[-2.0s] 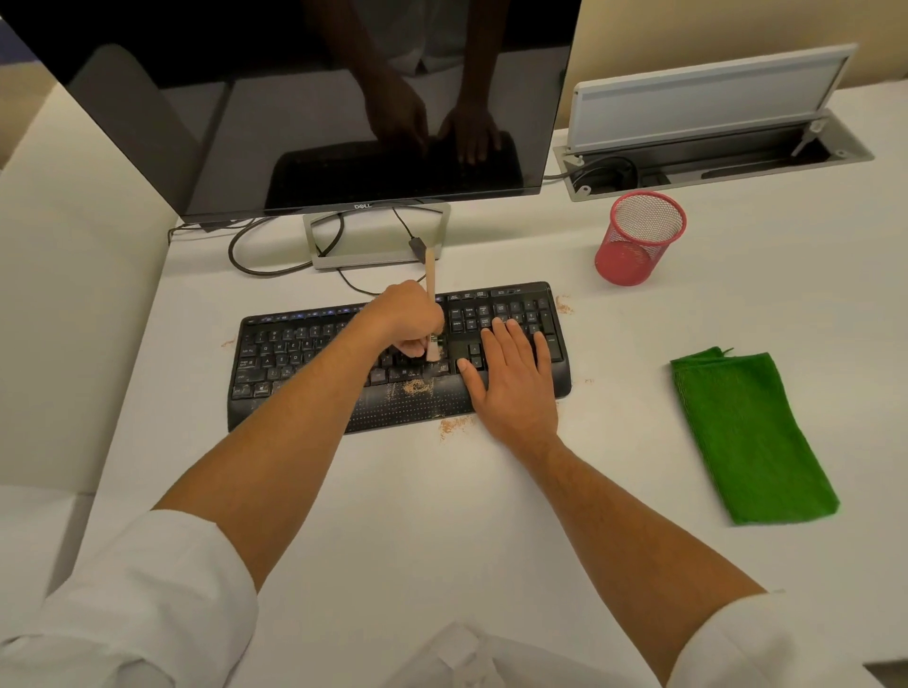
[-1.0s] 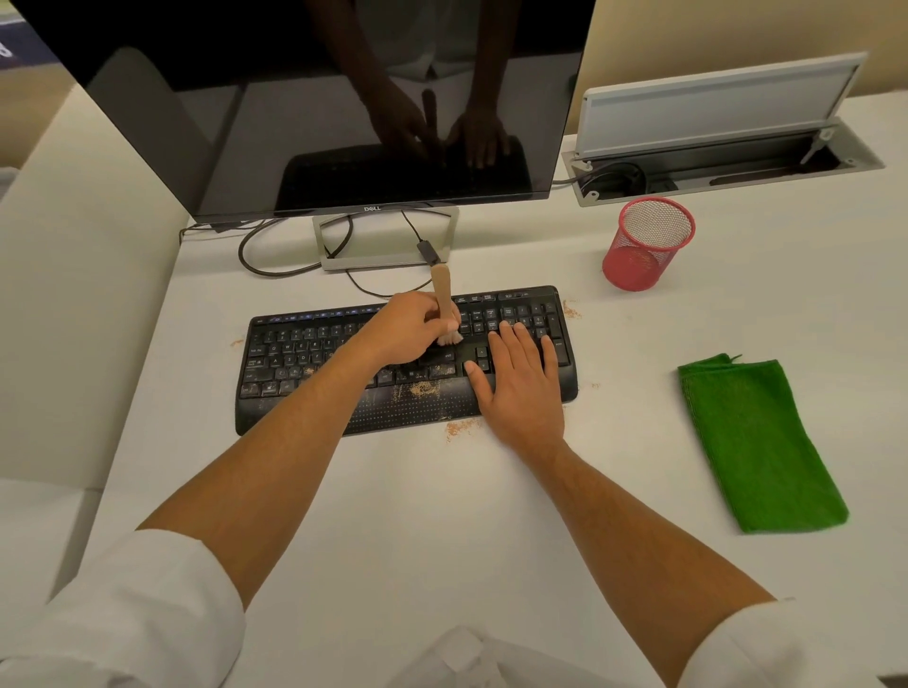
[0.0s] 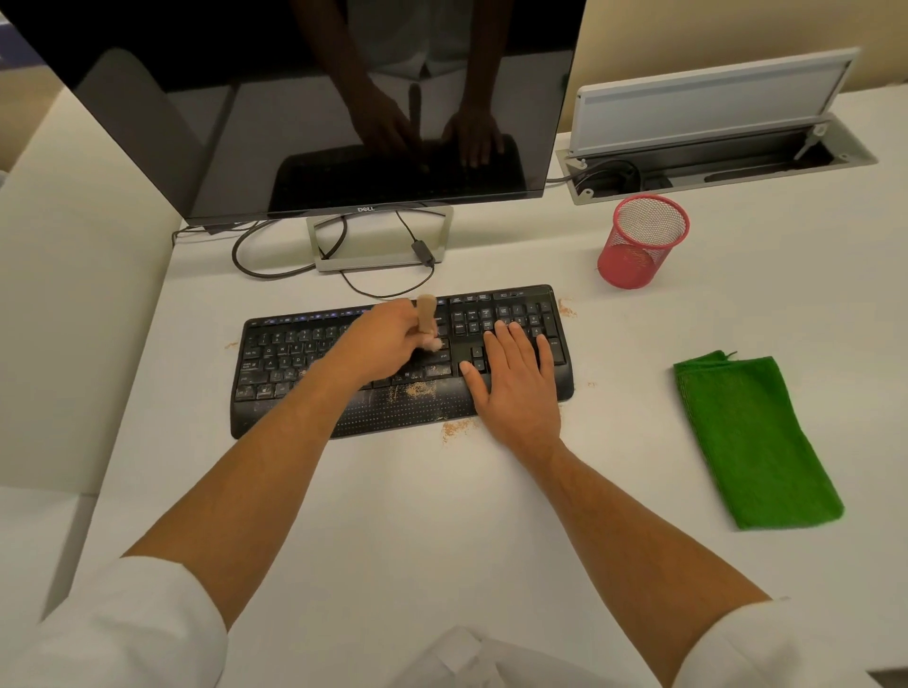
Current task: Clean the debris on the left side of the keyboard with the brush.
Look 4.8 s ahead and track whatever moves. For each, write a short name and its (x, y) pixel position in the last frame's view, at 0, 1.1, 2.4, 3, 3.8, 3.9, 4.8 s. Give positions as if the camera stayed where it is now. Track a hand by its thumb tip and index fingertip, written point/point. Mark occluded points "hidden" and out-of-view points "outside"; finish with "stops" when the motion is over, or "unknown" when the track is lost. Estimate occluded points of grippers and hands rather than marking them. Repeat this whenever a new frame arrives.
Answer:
small wooden-handled brush: (427, 322) (369, 318) (328, 301) (373, 309) (410, 321) (413, 304) (451, 325)
left hand: (433, 338)/(430, 343) (362, 339)/(356, 340) (336, 320)/(330, 324) (379, 321)/(375, 332) (415, 335)/(412, 348) (416, 324)/(412, 335) (448, 340)/(443, 351)

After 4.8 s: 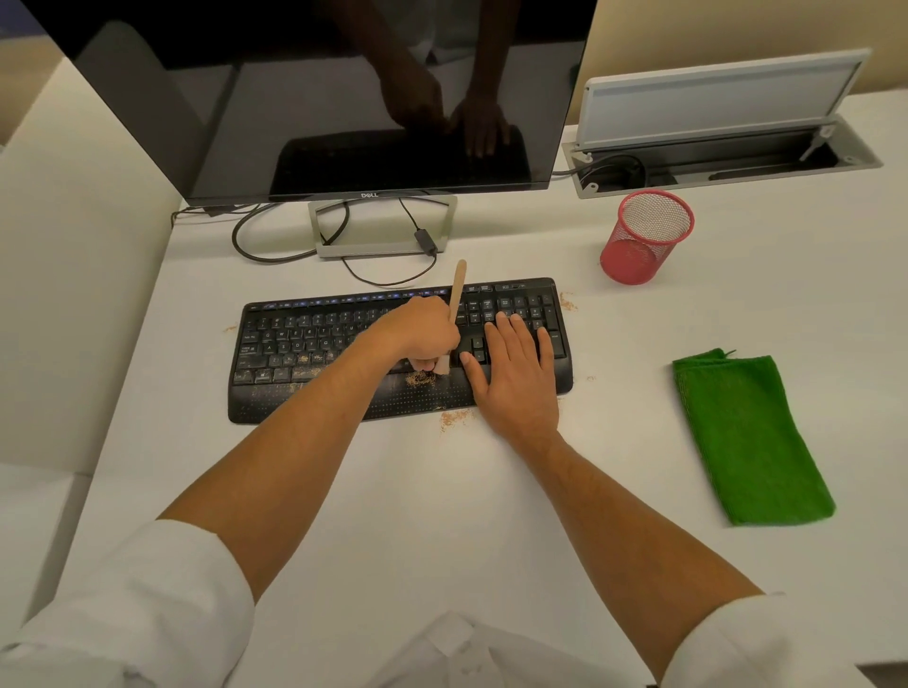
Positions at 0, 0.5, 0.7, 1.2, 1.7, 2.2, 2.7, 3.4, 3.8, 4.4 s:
small wooden-handled brush: (453, 315) (419, 301) (402, 296) (384, 312) (359, 307) (345, 301) (350, 310) (326, 314) (315, 288) (309, 299)
left hand: (449, 330)/(444, 341) (428, 318)/(423, 330) (409, 317)/(405, 325) (388, 336)/(380, 345) (367, 331)/(359, 339) (354, 324)/(350, 329) (357, 324)/(352, 338) (324, 331)/(313, 334) (329, 302)/(323, 313) (321, 309)/(318, 323)

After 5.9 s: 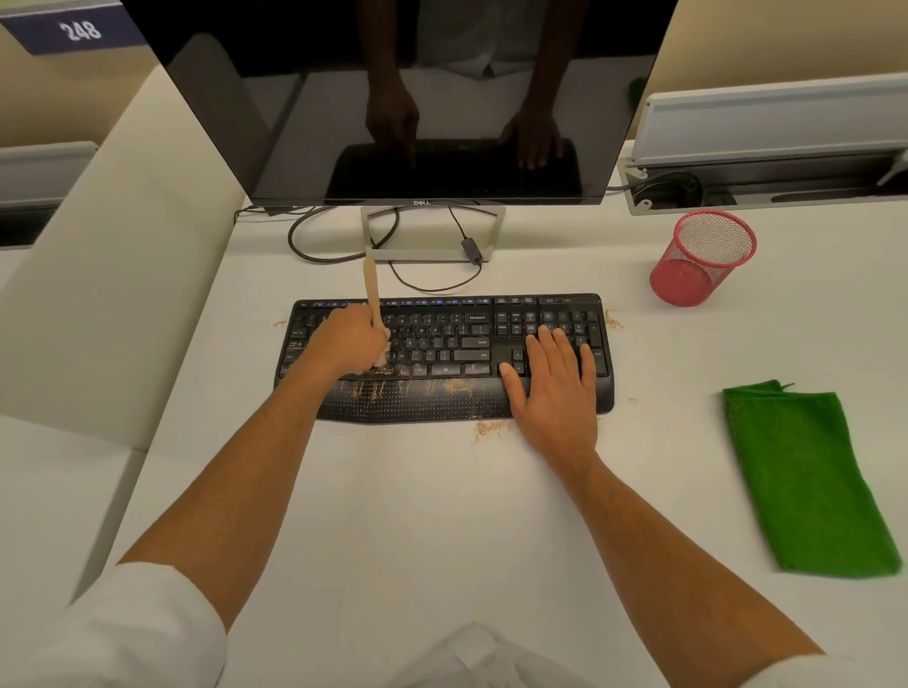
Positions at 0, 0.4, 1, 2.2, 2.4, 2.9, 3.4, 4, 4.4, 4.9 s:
small wooden-handled brush: (376, 306) (373, 294) (411, 308) (425, 308) (418, 287) (373, 284) (341, 295) (324, 292) (333, 298) (336, 306)
left hand: (382, 326)/(375, 335) (382, 311)/(379, 321) (419, 325)/(428, 328) (426, 326)/(415, 334) (427, 301)/(421, 312) (386, 299)/(388, 306) (354, 306)/(357, 311) (339, 301)/(341, 311) (346, 315)/(345, 325) (341, 321)/(339, 332)

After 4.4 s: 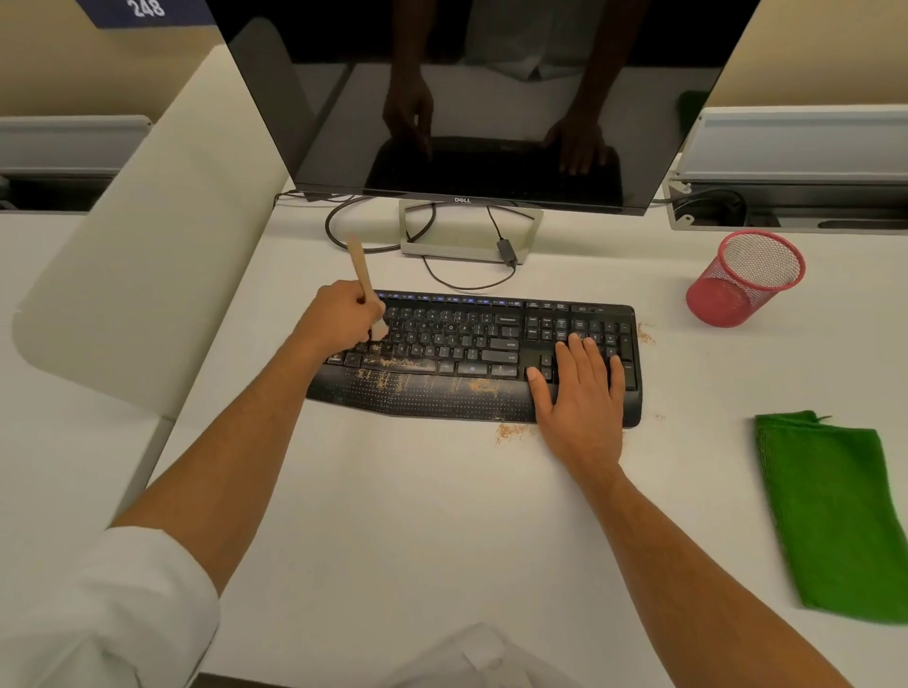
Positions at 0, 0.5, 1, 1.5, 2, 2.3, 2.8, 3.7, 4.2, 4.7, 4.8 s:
small wooden-handled brush: (367, 288) (370, 297) (354, 293) (361, 300) (336, 295) (326, 281) (339, 284) (330, 293) (317, 295) (286, 298) (299, 294)
left hand: (379, 305)/(376, 315) (373, 311)/(369, 322) (362, 314)/(358, 321) (367, 318)/(363, 328) (344, 315)/(339, 327) (343, 293)/(341, 302) (348, 297)/(344, 308) (343, 311)/(339, 319) (336, 309)/(338, 314) (297, 315)/(299, 320) (314, 310)/(317, 315)

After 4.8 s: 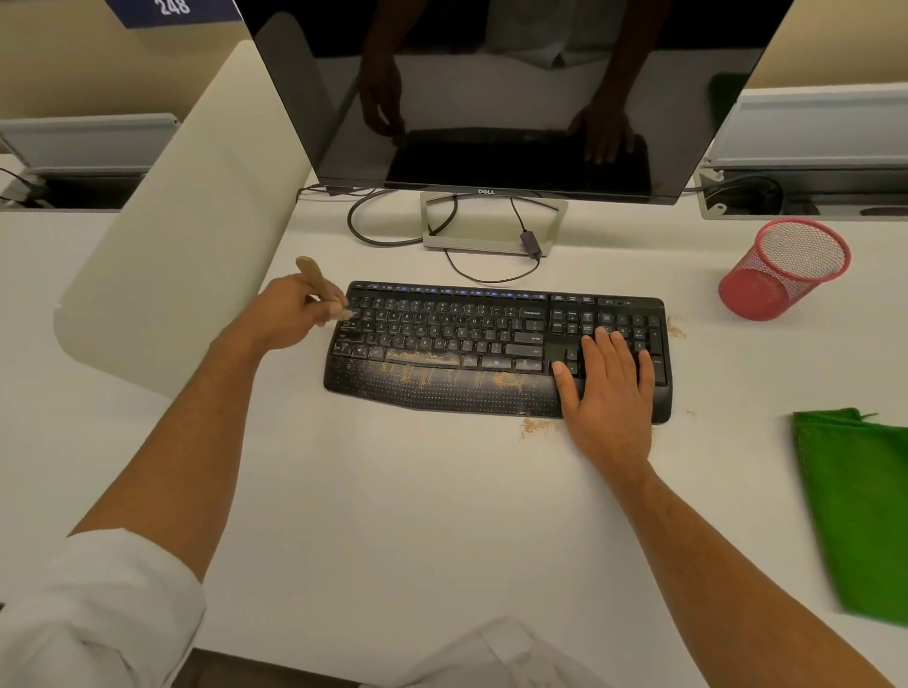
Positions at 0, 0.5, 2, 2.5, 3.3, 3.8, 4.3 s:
small wooden-handled brush: (324, 288) (319, 291) (354, 301) (312, 285) (338, 310) (336, 308) (328, 310)
left hand: (339, 305)/(341, 309) (331, 309)/(333, 313) (364, 318)/(373, 322) (326, 297)/(328, 301) (357, 328)/(361, 330) (341, 327)/(340, 333) (329, 325)/(325, 334)

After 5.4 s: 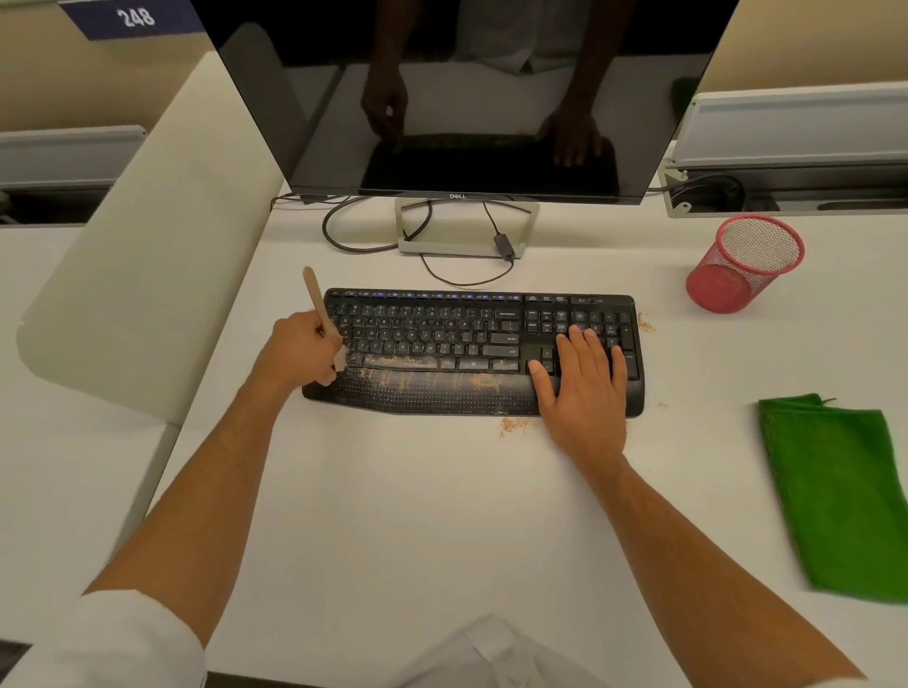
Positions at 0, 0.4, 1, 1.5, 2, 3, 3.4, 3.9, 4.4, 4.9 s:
small wooden-handled brush: (325, 318) (329, 316) (328, 317) (338, 325) (332, 320) (490, 331) (430, 326) (339, 314) (415, 305) (435, 316)
left hand: (333, 332)/(333, 337) (337, 331)/(338, 337) (337, 336)/(338, 338) (341, 339)/(343, 345) (336, 343)/(335, 347) (501, 347)/(501, 350) (427, 345)/(433, 350) (335, 330)/(326, 339) (423, 316)/(428, 321) (443, 330)/(440, 339)

